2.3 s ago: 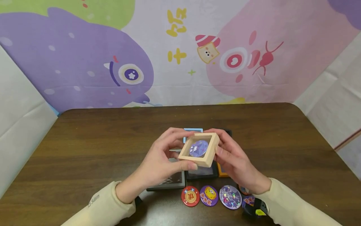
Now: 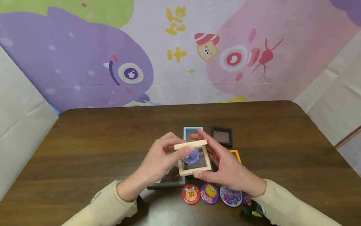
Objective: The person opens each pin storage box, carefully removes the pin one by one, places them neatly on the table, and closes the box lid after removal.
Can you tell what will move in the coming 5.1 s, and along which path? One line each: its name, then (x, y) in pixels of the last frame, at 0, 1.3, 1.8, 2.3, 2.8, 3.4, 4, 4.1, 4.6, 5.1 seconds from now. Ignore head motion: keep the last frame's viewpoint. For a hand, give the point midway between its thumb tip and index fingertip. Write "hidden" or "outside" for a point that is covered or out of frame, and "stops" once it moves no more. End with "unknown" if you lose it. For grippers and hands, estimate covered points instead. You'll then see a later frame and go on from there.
beige square pin storage box: (193, 158) (195, 161) (190, 152) (189, 151) (190, 152) (200, 156) (201, 156) (201, 156) (199, 157) (176, 138)
blue-violet round pin with white markings: (191, 156) (198, 166) (227, 161) (265, 188) (266, 191) stops
left hand: (190, 147) (189, 146) (182, 138) (180, 137) (181, 139) (193, 155) (195, 157) (195, 158) (193, 158) (170, 147)
right hand: (195, 148) (194, 168) (221, 156) (257, 178) (256, 177) (215, 161) (209, 161) (209, 161) (207, 162) (210, 161)

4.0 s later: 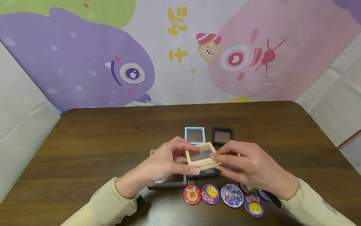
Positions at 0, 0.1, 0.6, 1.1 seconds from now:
beige square pin storage box: (202, 156) (202, 157) (201, 157) (178, 139)
left hand: (196, 158) (196, 158) (195, 158) (171, 147)

